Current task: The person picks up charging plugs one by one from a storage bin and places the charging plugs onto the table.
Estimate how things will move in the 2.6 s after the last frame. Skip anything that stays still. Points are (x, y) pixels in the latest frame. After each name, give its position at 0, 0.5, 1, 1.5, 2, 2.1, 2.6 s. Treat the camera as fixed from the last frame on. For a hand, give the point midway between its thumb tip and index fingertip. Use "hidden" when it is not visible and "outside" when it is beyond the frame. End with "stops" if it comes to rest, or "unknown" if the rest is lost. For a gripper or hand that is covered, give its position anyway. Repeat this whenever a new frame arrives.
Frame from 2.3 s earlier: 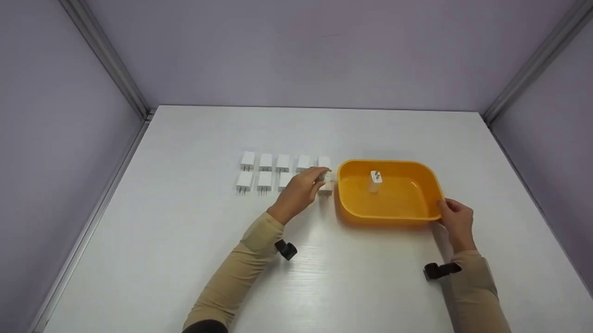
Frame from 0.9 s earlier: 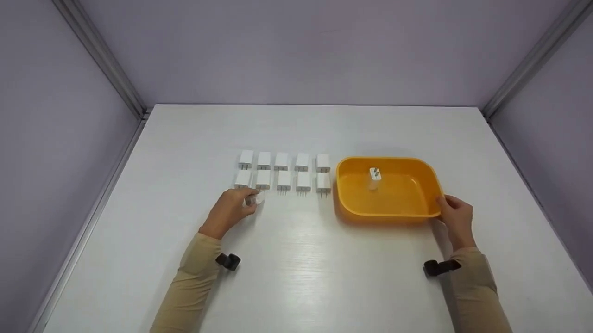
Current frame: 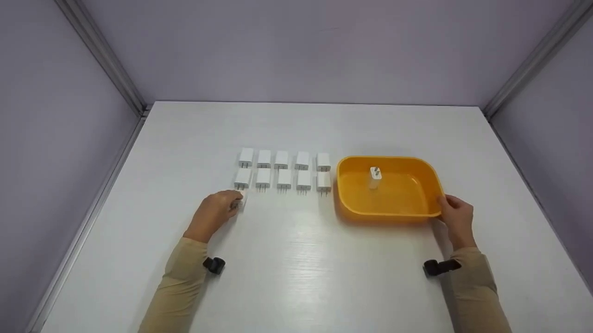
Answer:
left hand: (241, 201) (239, 205) (238, 206) (240, 204) (251, 195) (254, 193) unknown

